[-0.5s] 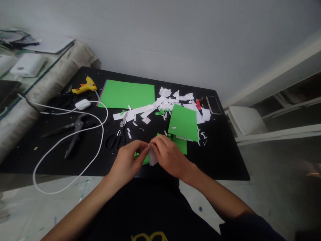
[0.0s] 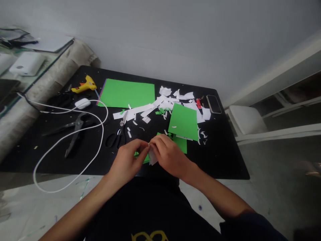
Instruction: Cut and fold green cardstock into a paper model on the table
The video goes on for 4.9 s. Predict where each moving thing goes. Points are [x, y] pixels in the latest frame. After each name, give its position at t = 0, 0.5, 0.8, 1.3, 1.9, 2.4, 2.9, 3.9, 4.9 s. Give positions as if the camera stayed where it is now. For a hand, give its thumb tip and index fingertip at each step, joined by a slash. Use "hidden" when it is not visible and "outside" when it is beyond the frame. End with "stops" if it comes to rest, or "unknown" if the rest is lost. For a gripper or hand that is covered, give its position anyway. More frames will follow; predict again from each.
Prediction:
white folded paper piece: [152, 155] [152, 154] [152, 153] [150, 148] [150, 148] [145, 148] [151, 144] [150, 151] [153, 150]
left hand: [148, 147]/[149, 150] [148, 147]/[149, 149] [148, 147]/[148, 149] [148, 147]/[149, 149] [144, 145]/[144, 147] [142, 141]/[142, 143] [141, 145]/[137, 138] [144, 146]/[147, 144] [148, 146]/[149, 144]
right hand: [152, 143]/[149, 148] [151, 143]/[149, 146] [153, 143]/[151, 146] [150, 143]/[150, 145] [159, 139]/[159, 142] [152, 145]/[151, 134] [149, 149]/[149, 141] [148, 146]/[145, 146] [152, 145]/[149, 146]

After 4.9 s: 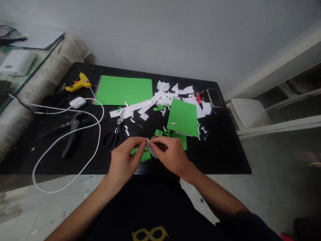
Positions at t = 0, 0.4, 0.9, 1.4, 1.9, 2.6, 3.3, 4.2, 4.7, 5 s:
white folded paper piece: [151, 148] [150, 148] [165, 139] [161, 143] [161, 143] [144, 146] [136, 164] [115, 163] [116, 163] [123, 163]
green folded cardstock piece: [143, 155] [143, 155] [143, 155] [143, 152] [142, 150] [141, 150] [141, 146] [135, 154] [133, 154] [132, 150]
left hand: [145, 144]/[147, 142] [145, 144]/[146, 143] [126, 127]/[127, 124] [138, 157]/[144, 155] [139, 153]/[141, 154] [134, 138]/[135, 148] [139, 157]/[138, 156] [113, 159]/[118, 156] [113, 158]/[117, 157] [118, 158]/[118, 156]
right hand: [150, 143]/[147, 144] [148, 144]/[145, 144] [166, 135]/[166, 133] [163, 137]/[164, 135] [163, 138]/[164, 136] [154, 149]/[146, 149] [143, 181]/[136, 186] [137, 152]/[138, 151] [138, 158]/[133, 160] [125, 169]/[133, 147]

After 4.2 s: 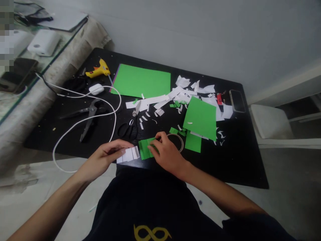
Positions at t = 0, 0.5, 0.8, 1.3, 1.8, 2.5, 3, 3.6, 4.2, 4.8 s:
white folded paper piece: [128, 155] [130, 154] [137, 156] [142, 162] [146, 161] [145, 157] [142, 149] stops
green folded cardstock piece: [147, 149] [147, 148] [149, 145] [149, 145] [149, 145] [149, 145] [153, 145] stops
left hand: [127, 150]/[131, 147] [128, 150]/[130, 149] [133, 150]/[132, 148] [139, 157]/[137, 155] [141, 170]/[145, 163] [141, 157]/[143, 156] [142, 151]/[140, 148] [144, 150]/[139, 147] [143, 151]/[140, 148] [143, 150]/[137, 147]
right hand: [149, 146]/[149, 146] [150, 152]/[145, 154] [140, 162]/[148, 142] [143, 162]/[147, 141] [146, 161]/[151, 141] [147, 158]/[152, 141] [153, 154]/[146, 155] [152, 153]/[147, 154] [152, 153]/[150, 154] [153, 152]/[150, 155]

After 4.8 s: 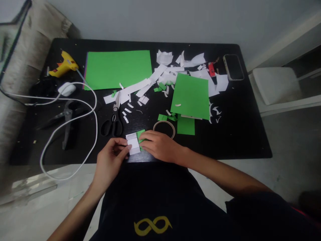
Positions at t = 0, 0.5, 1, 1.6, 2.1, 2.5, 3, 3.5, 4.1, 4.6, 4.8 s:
white folded paper piece: [133, 143] [133, 143] [133, 143] [132, 144] [133, 144] [135, 143] [133, 144] [127, 128] [134, 131] [134, 132] [138, 147]
green folded cardstock piece: [141, 138] [141, 137] [141, 137] [139, 137] [139, 136] [139, 137] [139, 143] [126, 144] [133, 146] [137, 139] [142, 143]
left hand: [132, 146]/[125, 143] [131, 145]/[125, 144] [131, 145]/[127, 145] [131, 145]/[128, 145] [131, 146]/[134, 140] [134, 150]/[138, 141] [133, 152]/[133, 138] [126, 141]/[124, 130] [130, 139]/[131, 138] [126, 133]/[125, 127] [131, 134]/[129, 129]
right hand: [142, 145]/[141, 148] [143, 145]/[141, 148] [142, 147]/[140, 149] [137, 149]/[136, 146] [138, 149]/[136, 147] [137, 150]/[136, 146] [137, 156]/[135, 145] [137, 130]/[139, 137] [138, 135]/[147, 140] [146, 141]/[136, 137] [142, 153]/[130, 150]

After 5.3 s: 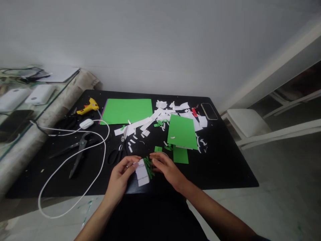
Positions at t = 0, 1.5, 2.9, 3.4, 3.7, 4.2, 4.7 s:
white folded paper piece: [142, 172] [147, 168] [145, 165] [147, 164] [145, 167] [143, 165] [141, 163]
green folded cardstock piece: [149, 167] [151, 168] [153, 163] [155, 164] [154, 167] [151, 168] [152, 165]
left hand: [138, 162]/[139, 163] [146, 167]/[147, 168] [144, 164]/[140, 164] [142, 164]/[140, 161] [145, 166]/[142, 162] [145, 162]/[144, 158] [138, 157]/[142, 154]
right hand: [151, 160]/[150, 156] [147, 168]/[151, 156] [155, 163]/[157, 153] [155, 164]/[156, 151] [153, 167]/[154, 155] [152, 168]/[155, 157] [156, 165]/[157, 154]

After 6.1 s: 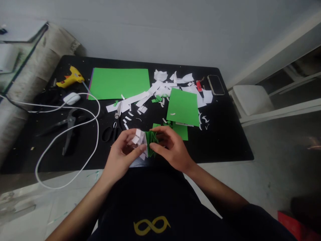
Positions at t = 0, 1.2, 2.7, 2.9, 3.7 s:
white folded paper piece: [140, 143] [138, 138] [141, 144] [140, 141] [133, 138]
green folded cardstock piece: [150, 143] [152, 136] [153, 141] [150, 139] [143, 136]
small green cardstock sheet: [183, 107] [183, 107] [183, 107] [183, 107] [192, 94]
left hand: [145, 144]/[140, 133] [145, 141]/[137, 126] [143, 136]/[134, 130] [144, 134]/[132, 135] [137, 133]/[136, 129]
right hand: [150, 145]/[152, 132] [153, 138]/[152, 127] [151, 143]/[153, 137] [161, 131]/[161, 128] [182, 120]/[184, 110]

